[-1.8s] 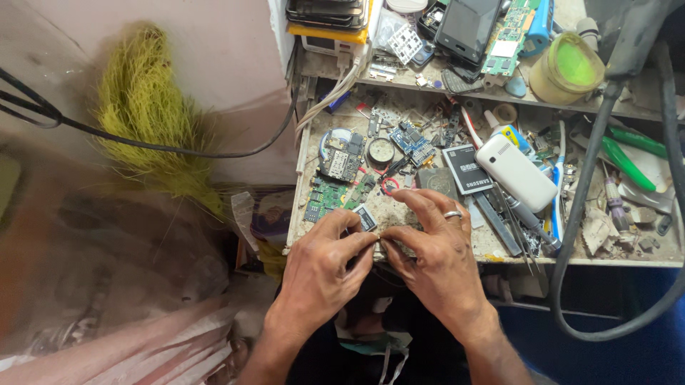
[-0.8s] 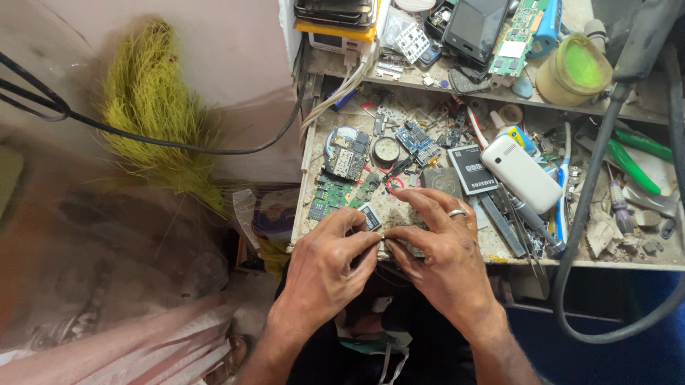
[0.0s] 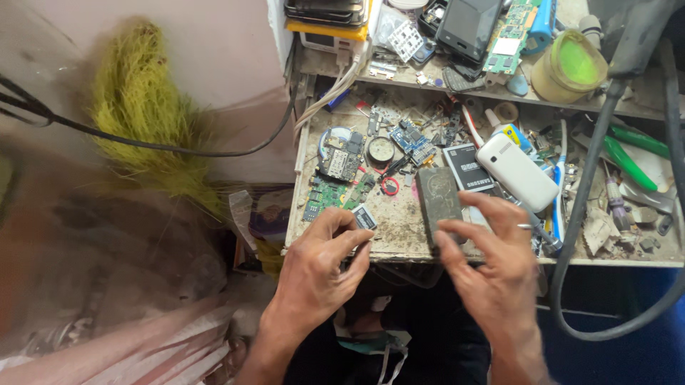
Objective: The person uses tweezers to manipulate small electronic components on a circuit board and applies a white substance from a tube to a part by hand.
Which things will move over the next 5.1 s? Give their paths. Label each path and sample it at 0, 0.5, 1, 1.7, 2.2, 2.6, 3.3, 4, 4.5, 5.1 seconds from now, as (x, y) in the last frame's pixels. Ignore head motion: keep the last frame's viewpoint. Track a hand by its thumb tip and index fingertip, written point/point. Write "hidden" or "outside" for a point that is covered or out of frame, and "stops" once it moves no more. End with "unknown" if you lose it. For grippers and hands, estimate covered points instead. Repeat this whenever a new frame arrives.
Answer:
right hand: (439, 238)/(445, 222) (384, 247)/(385, 234) (383, 245)/(387, 235) (386, 250)/(388, 237) stops

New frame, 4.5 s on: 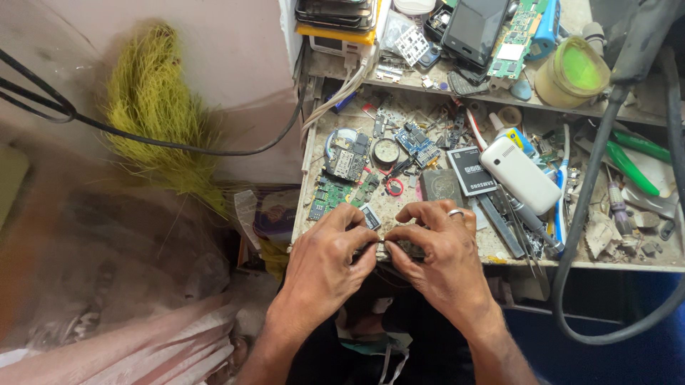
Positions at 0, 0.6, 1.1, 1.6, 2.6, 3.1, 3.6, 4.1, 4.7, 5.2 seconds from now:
tiny pale electronic component: (381, 241) (382, 241) (369, 243) (351, 300) (359, 298) (373, 259) (373, 265) (393, 286) (366, 253) (358, 258)
small translucent white plastic strip: (481, 220) (481, 220) (481, 220) (481, 220) (476, 214) (477, 215) (493, 212) (409, 291) (406, 260) (398, 244)
left hand: (376, 248)/(374, 236) (375, 247)/(373, 235) (364, 256)/(365, 237) (347, 309)/(348, 294) (356, 305)/(357, 291) (374, 270)/(371, 252) (373, 275)/(367, 257) (394, 295)/(391, 275) (365, 256)/(361, 258) (360, 262)/(349, 256)
right hand: (389, 250)/(389, 237) (391, 250)/(390, 235) (511, 245)/(516, 230) (477, 227)/(490, 218) (479, 232)/(491, 219) (481, 232)/(491, 221) (495, 228)/(506, 221) (411, 305)/(411, 290) (407, 271)/(410, 256) (409, 254)/(413, 238)

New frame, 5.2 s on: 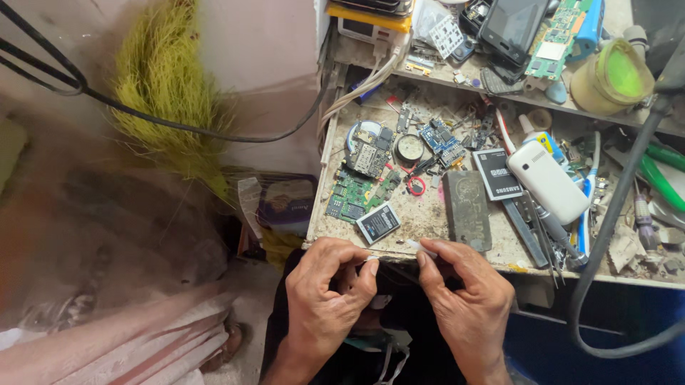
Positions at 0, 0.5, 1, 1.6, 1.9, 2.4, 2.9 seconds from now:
right hand: (423, 256)/(428, 240) (422, 252)/(423, 236) (420, 252)/(422, 236) (421, 250)/(424, 234) (421, 249)/(425, 234) (422, 248)/(425, 233) (436, 248)/(437, 234)

